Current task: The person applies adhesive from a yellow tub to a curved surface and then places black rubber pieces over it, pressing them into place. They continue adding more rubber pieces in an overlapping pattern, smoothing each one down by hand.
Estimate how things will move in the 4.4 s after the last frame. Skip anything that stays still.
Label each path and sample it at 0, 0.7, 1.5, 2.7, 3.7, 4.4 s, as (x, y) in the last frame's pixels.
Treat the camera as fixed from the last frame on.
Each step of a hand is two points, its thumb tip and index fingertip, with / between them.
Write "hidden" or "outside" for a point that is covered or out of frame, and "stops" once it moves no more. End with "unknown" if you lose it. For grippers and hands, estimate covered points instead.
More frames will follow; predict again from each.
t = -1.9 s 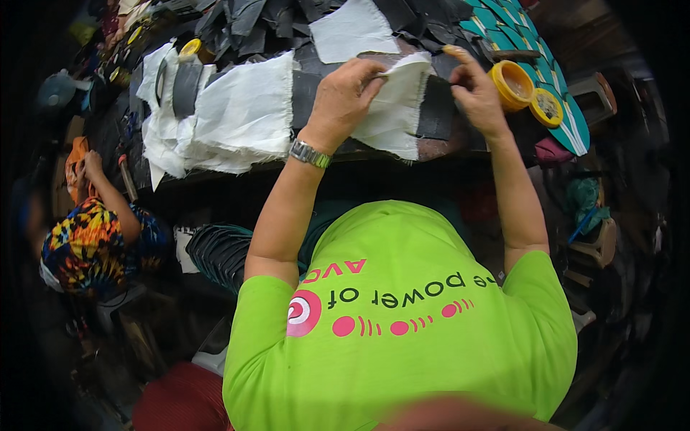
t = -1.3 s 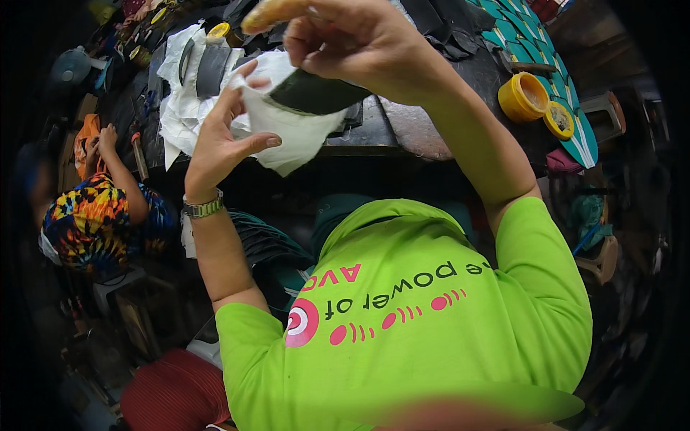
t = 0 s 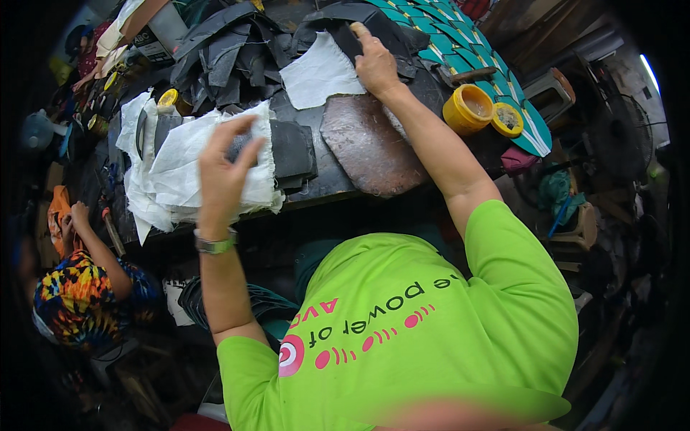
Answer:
white cloth with black tab: (326, 71) (351, 137) (351, 138) (346, 140) (346, 139) (350, 136)
left hand: (262, 144)/(254, 121) (380, 162)/(379, 132) (367, 152)/(358, 118) (372, 153)/(349, 110) (357, 132)/(355, 108) (355, 133)/(355, 110)
right hand: (356, 54)/(354, 24) (418, 145)/(431, 108) (467, 126)/(483, 146) (376, 138)/(364, 122) (389, 133)/(386, 109) (409, 183)/(394, 164)

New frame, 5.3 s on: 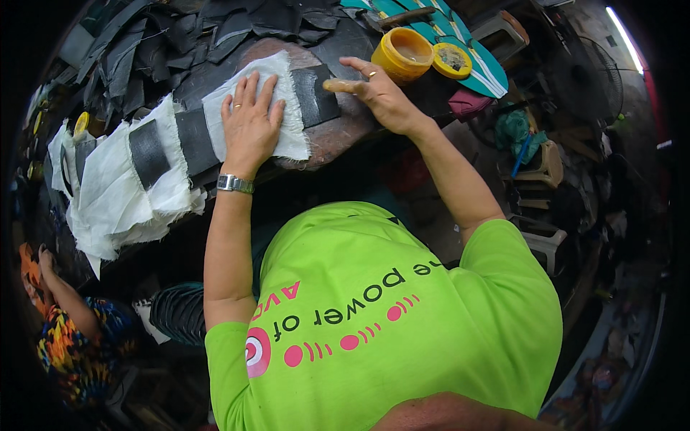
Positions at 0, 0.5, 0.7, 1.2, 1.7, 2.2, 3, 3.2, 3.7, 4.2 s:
white cloth with black tab: (263, 110) (263, 110) (263, 111) (263, 110) (263, 109) (263, 109) (263, 110) (262, 109) (267, 107) (280, 111)
right hand: (349, 95)/(328, 79) (323, 91)/(309, 66) (330, 104)/(310, 84) (333, 101)/(315, 85) (345, 134)/(324, 127) (354, 138)/(337, 126) (298, 103)/(305, 65) (304, 96)/(316, 60) (309, 93)/(333, 55) (328, 71)/(332, 6)

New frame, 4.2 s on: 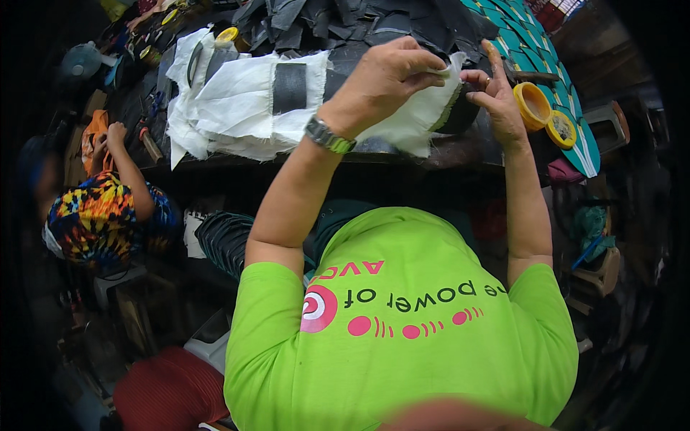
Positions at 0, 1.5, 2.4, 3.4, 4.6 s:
white cloth with black tab: (423, 108) (211, 88) stops
yellow glue tub: (530, 107) (530, 107) (509, 105) (454, 105) (445, 111)
yellow glue-crusted lid: (561, 129) (561, 129) (561, 129) (555, 124) (457, 91)
left hand: (435, 81)/(440, 65) (432, 125)/(431, 122) (436, 128)/(433, 93) (457, 141)/(441, 78) (459, 137)/(444, 90)
right hand: (467, 95)/(483, 43) (442, 82)/(468, 57) (496, 109)/(545, 72) (541, 131)/(561, 94) (435, 130)/(433, 77)

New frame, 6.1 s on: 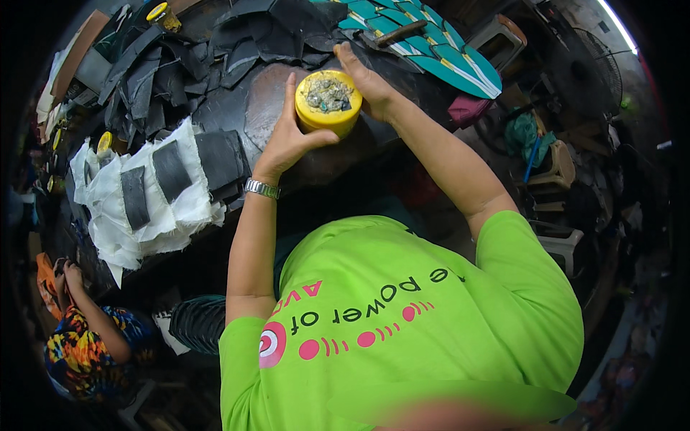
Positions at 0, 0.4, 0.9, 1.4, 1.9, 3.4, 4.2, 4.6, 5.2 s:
yellow glue tub: (328, 111) (328, 111) (329, 112) (329, 111) (329, 111) (331, 111) (331, 110) (321, 102) (207, 2)
left hand: (334, 122)/(293, 71) (349, 136)/(313, 88) (347, 134)/(313, 89) (346, 138)/(313, 90) (349, 139)/(313, 90) (349, 144)/(312, 92) (351, 141)/(311, 90) (338, 128)/(299, 90) outside
right hand: (341, 42)/(332, 51) (334, 90)/(329, 82) (358, 130)/(326, 115) (358, 124)/(334, 86) (387, 122)/(353, 96) (373, 130)/(346, 122) (348, 109)/(335, 85) (365, 117)/(345, 90) (361, 129)/(369, 90)

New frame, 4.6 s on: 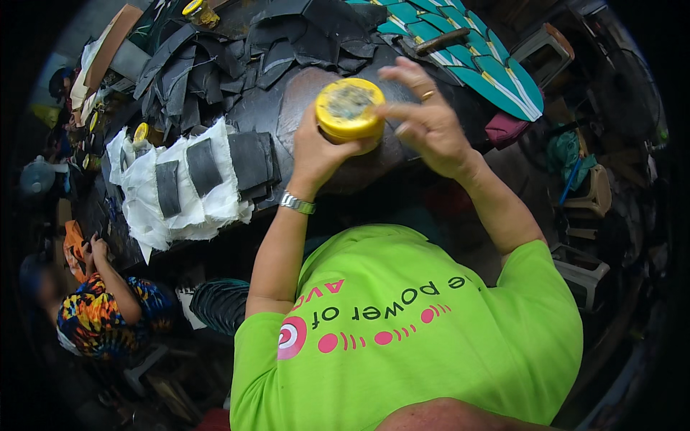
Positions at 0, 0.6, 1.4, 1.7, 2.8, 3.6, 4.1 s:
yellow glue tub: (349, 116) (240, 4) hidden hidden hidden (237, 11) (237, 11)
yellow glue-crusted lid: (350, 103) hidden hidden hidden hidden hidden (233, 2)
brown stone slab: (323, 129) (323, 129) (323, 129) (336, 131) (362, 139) (361, 132) (358, 129)
left hand: (368, 141)/(332, 98) outside (255, 14)/(253, 14) (318, 103)/(302, 87) (333, 129)/(323, 102) (327, 119)/(321, 96) (330, 122)/(322, 97)
right hand: (390, 138)/(374, 106) (394, 140)/(404, 102) (386, 149)/(390, 104) (358, 181)/(355, 132) (382, 142)/(382, 105) (353, 158)/(343, 118) (351, 112)/(355, 75)

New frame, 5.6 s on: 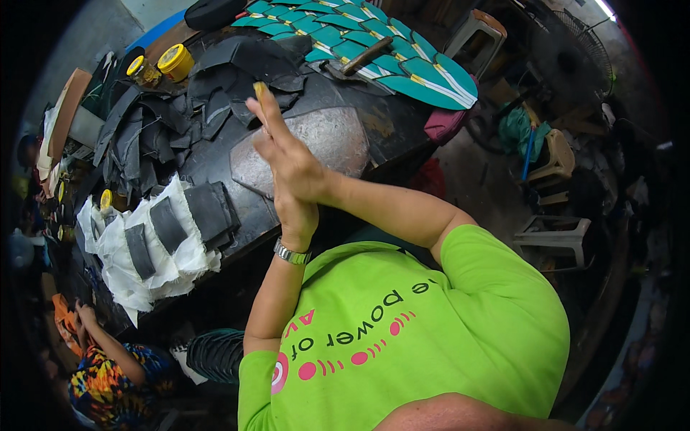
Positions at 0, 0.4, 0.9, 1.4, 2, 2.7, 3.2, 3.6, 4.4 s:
black rubber piece: hidden hidden hidden (219, 48) (285, 121) (291, 139) (292, 151) stops
black rubber piece: hidden hidden hidden hidden (229, 79) (243, 92) (254, 92) (297, 92) (352, 112)
left hand: (294, 164)/(278, 137) (238, 157)/(239, 129) (294, 176)/(295, 178) (261, 171)/(266, 159) (253, 176)/(227, 162) (261, 155)/(241, 147) (262, 173)/(238, 160) (263, 172)/(241, 158) (257, 173)/(243, 160)
right hand: (251, 150)/(264, 90) (261, 215)/(258, 144) (217, 64)/outside (227, 59)/(226, 0) (283, 89)/(286, 39) (232, 69)/(238, 16) (225, 42)/outside (287, 35)/outside (396, 107)/(385, 59)

